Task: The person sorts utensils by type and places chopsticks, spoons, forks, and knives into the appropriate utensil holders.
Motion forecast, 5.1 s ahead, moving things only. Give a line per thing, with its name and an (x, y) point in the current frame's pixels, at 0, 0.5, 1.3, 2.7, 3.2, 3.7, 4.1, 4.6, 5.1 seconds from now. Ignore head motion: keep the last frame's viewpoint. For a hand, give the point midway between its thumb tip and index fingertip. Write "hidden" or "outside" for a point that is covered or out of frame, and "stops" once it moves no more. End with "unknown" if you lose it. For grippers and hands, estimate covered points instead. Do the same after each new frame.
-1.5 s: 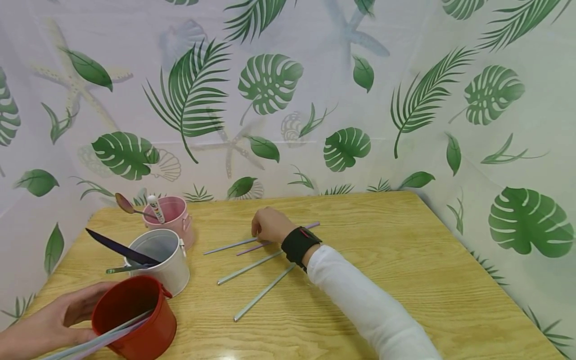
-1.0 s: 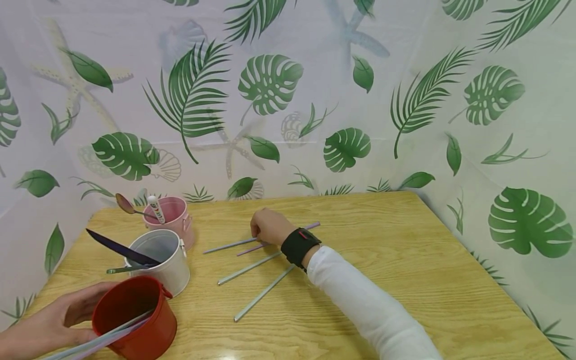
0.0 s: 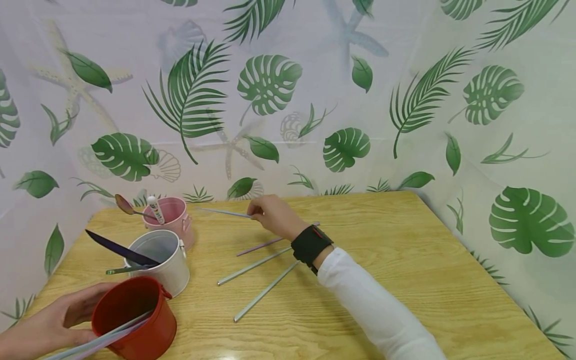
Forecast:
light blue straw: (241, 215) (231, 210) (191, 208) (151, 265) (126, 291) (114, 304) (117, 312) (109, 318) (102, 332)
right hand: (262, 214) (255, 212) (226, 219) (175, 269) (158, 289) (159, 295) (163, 301) (161, 313) (161, 320)

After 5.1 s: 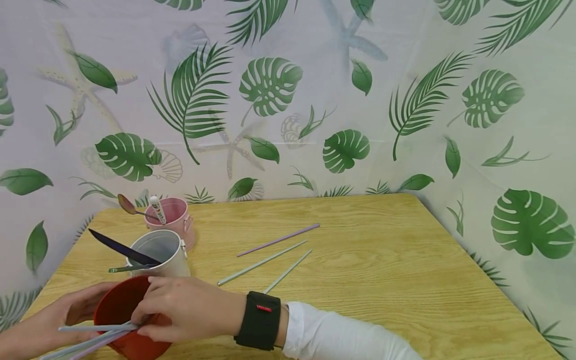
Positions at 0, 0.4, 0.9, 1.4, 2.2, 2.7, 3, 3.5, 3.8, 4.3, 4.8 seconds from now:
right hand: (161, 316) (164, 312) (191, 279) (228, 233) (270, 212) (285, 218) (290, 223) (289, 232) stops

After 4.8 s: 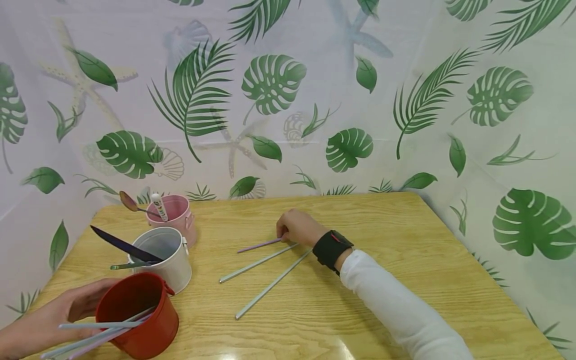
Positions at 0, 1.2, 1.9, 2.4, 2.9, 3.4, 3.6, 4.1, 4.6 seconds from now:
purple straw: (278, 240) (237, 215) (204, 221) (179, 239) (166, 249) (153, 273) (141, 288) (136, 299) (125, 315)
right hand: (290, 234) (258, 218) (230, 228) (208, 248) (192, 258) (176, 275) (171, 286) (171, 293) (167, 306)

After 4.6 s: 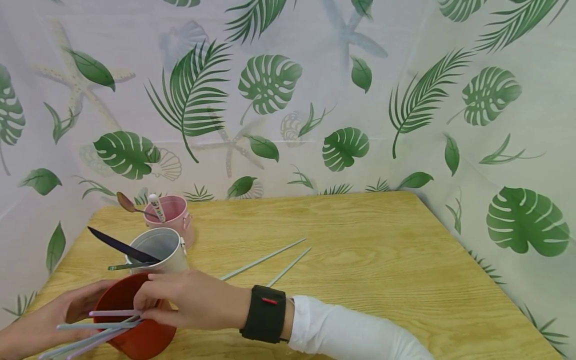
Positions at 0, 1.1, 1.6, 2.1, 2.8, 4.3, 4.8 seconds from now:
purple straw: (121, 313) (101, 337) (105, 332) stops
pale green straw: (262, 260) (262, 260) (262, 260) (262, 260) (262, 260) (262, 260) (248, 263)
right hand: (163, 304) (160, 314) (160, 305) (176, 284) (223, 232) (258, 251) (261, 257)

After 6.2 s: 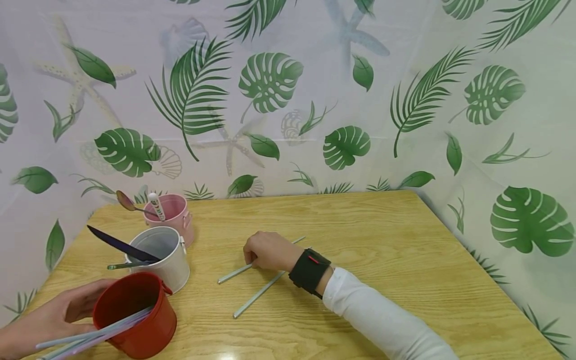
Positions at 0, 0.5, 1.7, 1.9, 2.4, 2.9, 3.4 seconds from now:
pale green straw: (252, 264) (252, 264) (241, 247) (233, 238) (218, 231) (200, 221) (199, 225)
right hand: (263, 258) (264, 256) (253, 242) (247, 235) (236, 229) (225, 225) (217, 224)

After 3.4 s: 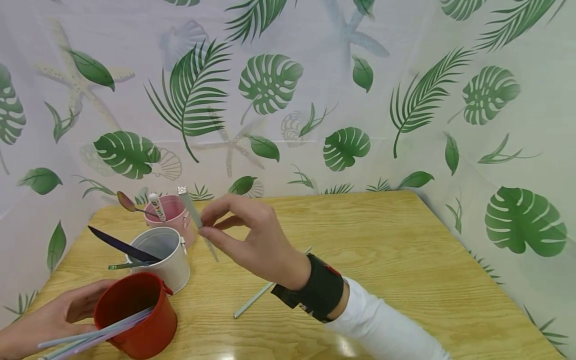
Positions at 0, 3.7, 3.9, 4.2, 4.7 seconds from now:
pale green straw: (200, 226) (110, 334) stops
right hand: (218, 225) (159, 307) (172, 295) (198, 274) (239, 248)

